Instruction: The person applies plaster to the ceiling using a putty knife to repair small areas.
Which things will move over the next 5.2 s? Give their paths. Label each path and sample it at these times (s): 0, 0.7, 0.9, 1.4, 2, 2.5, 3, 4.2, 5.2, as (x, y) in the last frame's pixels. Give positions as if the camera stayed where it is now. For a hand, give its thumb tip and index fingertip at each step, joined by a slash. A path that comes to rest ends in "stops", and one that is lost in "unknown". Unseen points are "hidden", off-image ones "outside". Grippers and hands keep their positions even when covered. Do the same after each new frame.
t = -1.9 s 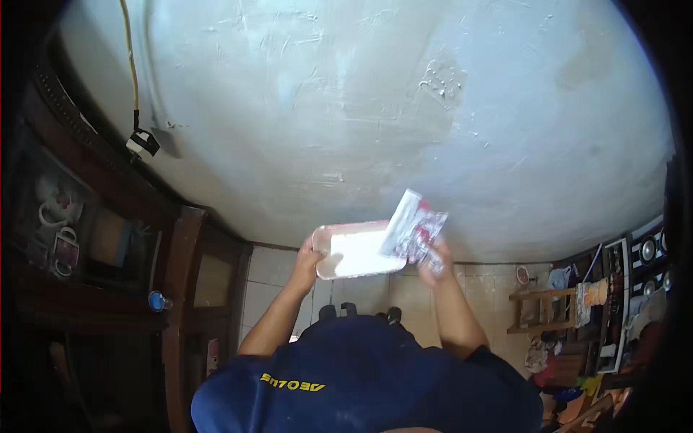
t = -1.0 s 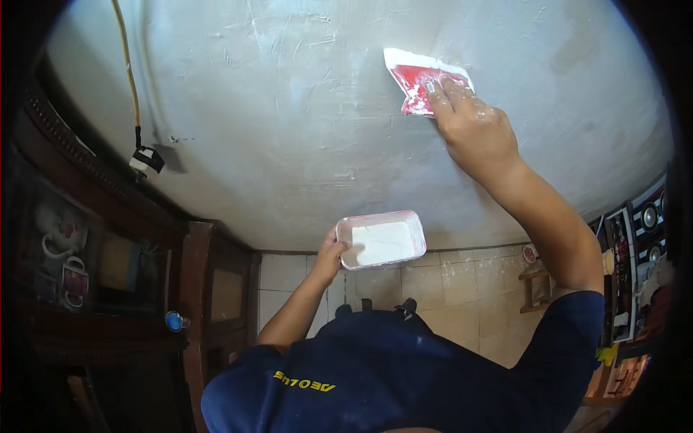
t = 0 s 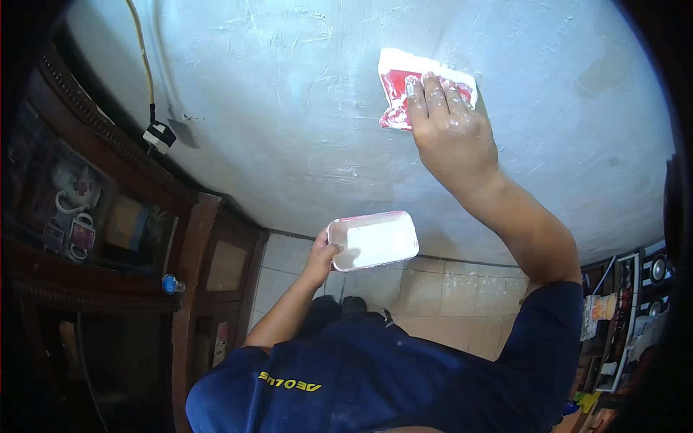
pink rectangular plaster tub: (372, 240) (367, 254) (367, 253) (362, 251) (360, 249) (366, 251) (366, 252) (370, 237) (365, 235)
red plastic putty scraper: (422, 89) (405, 134) (400, 142) (414, 105) (406, 134) (423, 81) (407, 145) (397, 147) (406, 123)
left hand: (338, 248)/(341, 227) (334, 257)/(339, 236) (333, 256)/(337, 235) (328, 257)/(331, 237) (328, 254)/(331, 234) (333, 256)/(337, 235) (333, 257)/(336, 235) (337, 241)/(341, 220) (330, 240)/(334, 219)
right hand: (428, 113)/(421, 86) (406, 153)/(403, 131) (402, 162)/(399, 142) (438, 117)/(427, 109) (409, 154)/(406, 134) (454, 103)/(438, 86) (409, 164)/(404, 145) (402, 166)/(399, 146) (409, 150)/(406, 128)

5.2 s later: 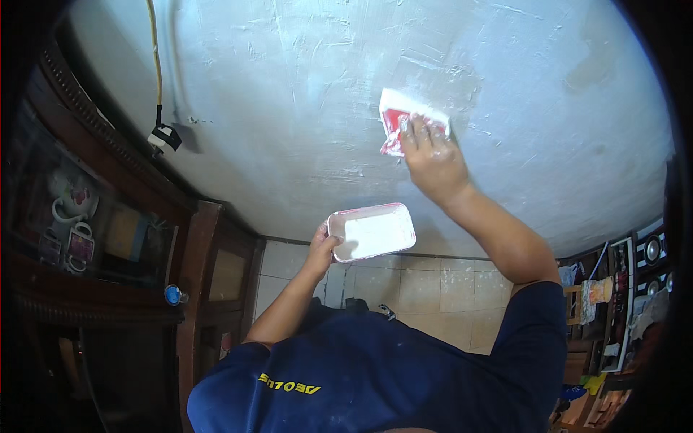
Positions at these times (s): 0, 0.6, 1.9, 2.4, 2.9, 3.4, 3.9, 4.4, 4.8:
pink rectangular plaster tub: (371, 232) (369, 236) (372, 230) (378, 243) (375, 257) (336, 246) (335, 244) (344, 228) (350, 244)
red plastic putty scraper: (410, 121) (425, 93) (400, 152) (397, 237) (371, 262) (344, 247) (350, 242) (343, 259) (360, 279)
left hand: (339, 239)/(340, 218) (336, 242)/(337, 222) (340, 237)/(340, 216) (345, 247)/(347, 223) (340, 256)/(345, 232) (304, 241)/(313, 221) (300, 237)/(308, 221) (307, 223)/(314, 208) (314, 232)/(320, 225)
right hand: (414, 146)/(411, 126) (449, 110)/(439, 97) (407, 165)/(404, 148) (414, 241)/(401, 231) (391, 267)/(380, 260) (356, 257)/(348, 247) (357, 246)/(352, 238) (365, 265)/(353, 252) (384, 288)/(367, 275)

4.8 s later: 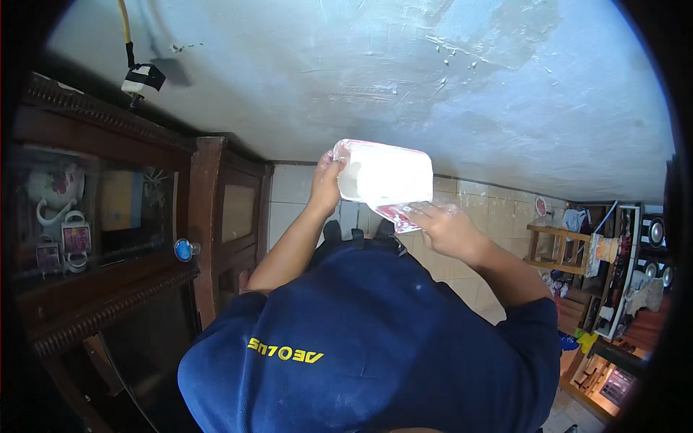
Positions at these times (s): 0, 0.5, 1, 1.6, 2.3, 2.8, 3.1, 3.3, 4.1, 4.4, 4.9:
pink rectangular plaster tub: (383, 172) (363, 166) (370, 163) (373, 159) (384, 159) (381, 159) (386, 162) (389, 166) (403, 158) (403, 161) (394, 161)
red plastic putty scraper: (398, 214) (425, 175) (412, 149) (395, 206) (509, 73) (475, 53) (486, 47) (534, 3) (496, 31) (522, 5) (470, 39)
left hand: (341, 160)/(346, 150) (326, 163)/(326, 142) (334, 160)/(337, 141) (328, 147)/(333, 142) (345, 153)/(347, 139) (344, 152)/(346, 137) (348, 153)/(350, 140) (351, 159)/(352, 145) (364, 155)/(363, 138) (364, 160)/(366, 143) (356, 156)/(356, 138)
right hand: (425, 225)/(407, 211) (432, 182)/(432, 176) (419, 158)/(416, 152) (421, 221)/(407, 208) (521, 105)/(524, 80) (484, 81)/(480, 60) (511, 68)/(500, 51) (563, 40)/(551, 9) (527, 54)/(512, 40) (527, 33)/(518, 6) (493, 61)/(479, 43)

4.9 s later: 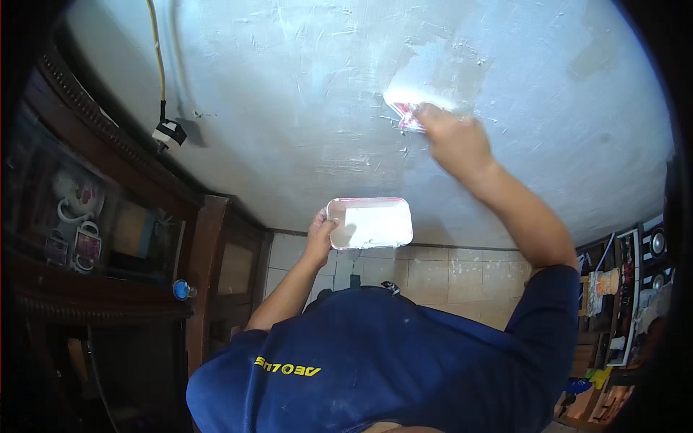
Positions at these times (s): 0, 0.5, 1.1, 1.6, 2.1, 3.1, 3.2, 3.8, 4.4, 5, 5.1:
pink rectangular plaster tub: (369, 224) (361, 225) (356, 221) (351, 224) stops
red plastic putty scraper: (412, 110) (402, 104) (412, 48) (375, 132) (412, 63) (377, 148) (377, 148) (354, 223) (395, 234) (366, 248) (373, 237)
left hand: (335, 219)/(337, 205) (328, 223)/(330, 208) (321, 221)/(324, 206) (317, 221)/(320, 207) (315, 222)/(319, 208) (317, 228)/(320, 213) (316, 229)/(319, 213) (317, 227)/(320, 207) (321, 230)/(318, 209) (330, 228)/(319, 212) (328, 225)/(318, 210)
right hand: (433, 125)/(420, 112) (409, 127)/(402, 107) (444, 65)/(419, 46) (397, 146)/(384, 130) (423, 91)/(410, 67) (394, 159)/(384, 142) (394, 159)/(385, 144) (368, 235)/(357, 222) (399, 231)/(394, 222) (370, 238)/(364, 237) (378, 228)/(370, 225)

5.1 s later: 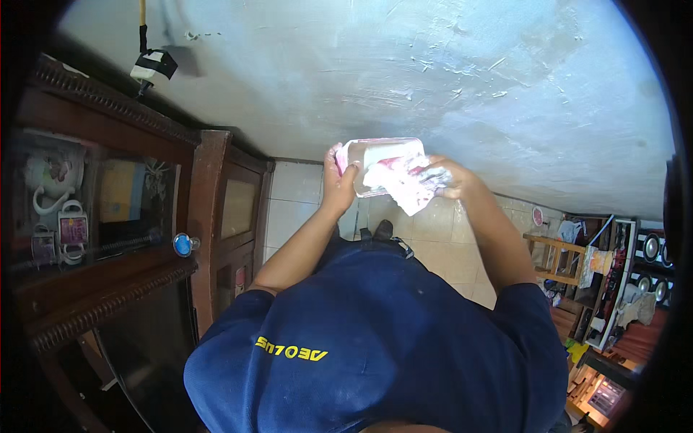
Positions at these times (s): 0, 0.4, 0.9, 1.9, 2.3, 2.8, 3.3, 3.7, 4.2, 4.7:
pink rectangular plaster tub: (380, 166) (382, 163) (371, 165) (364, 172) (352, 158) (350, 155) (357, 167) (362, 173) (363, 168) (348, 152)
red plastic putty scraper: (408, 182) (393, 166) (409, 211) (402, 212) (419, 159) (416, 193) (416, 183) (388, 197) (385, 173) (426, 181)
left hand: (355, 164)/(341, 145) (350, 159)/(344, 143) (336, 165)/(338, 154) (329, 171)/(333, 161) (321, 164)/(315, 147) (319, 167)/(312, 151) (330, 172)/(313, 147) (342, 177)/(325, 152) (333, 165)/(326, 150) (316, 158)/(318, 147)
right hand: (416, 174)/(405, 168) (412, 181)/(408, 170) (430, 219)/(421, 207) (427, 228)/(412, 217) (430, 167)/(425, 158) (423, 195)/(421, 188) (421, 177)/(422, 177) (392, 186)/(385, 188) (407, 185)/(398, 180) (437, 191)/(434, 185)

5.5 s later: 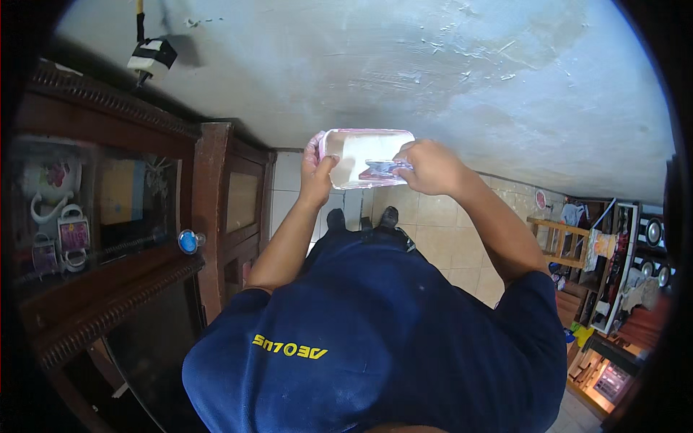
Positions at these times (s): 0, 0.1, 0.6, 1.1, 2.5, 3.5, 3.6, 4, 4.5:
pink rectangular plaster tub: (367, 158) (367, 161) (372, 167) (375, 172) (377, 177) (385, 170) (388, 170) (389, 157) (402, 128)
red plastic putty scraper: (384, 171) (382, 172) (369, 181) (365, 154) (399, 175) (401, 164) (386, 176) (421, 142) (464, 112)
left hand: (333, 156)/(327, 134) (334, 158)/(325, 135) (334, 166)/(336, 144) (337, 168)/(346, 144) (341, 171)/(348, 149) (348, 166)/(354, 144) (349, 164)/(356, 143) (348, 153)/(356, 136) (360, 125)/(372, 112)
right hand: (401, 171)/(398, 166) (396, 171)/(393, 165) (386, 182)/(384, 176) (384, 166)/(381, 159) (408, 185)/(405, 178) (409, 176)/(409, 169) (405, 178)/(405, 171) (431, 143)/(426, 140) (478, 125)/(472, 111)

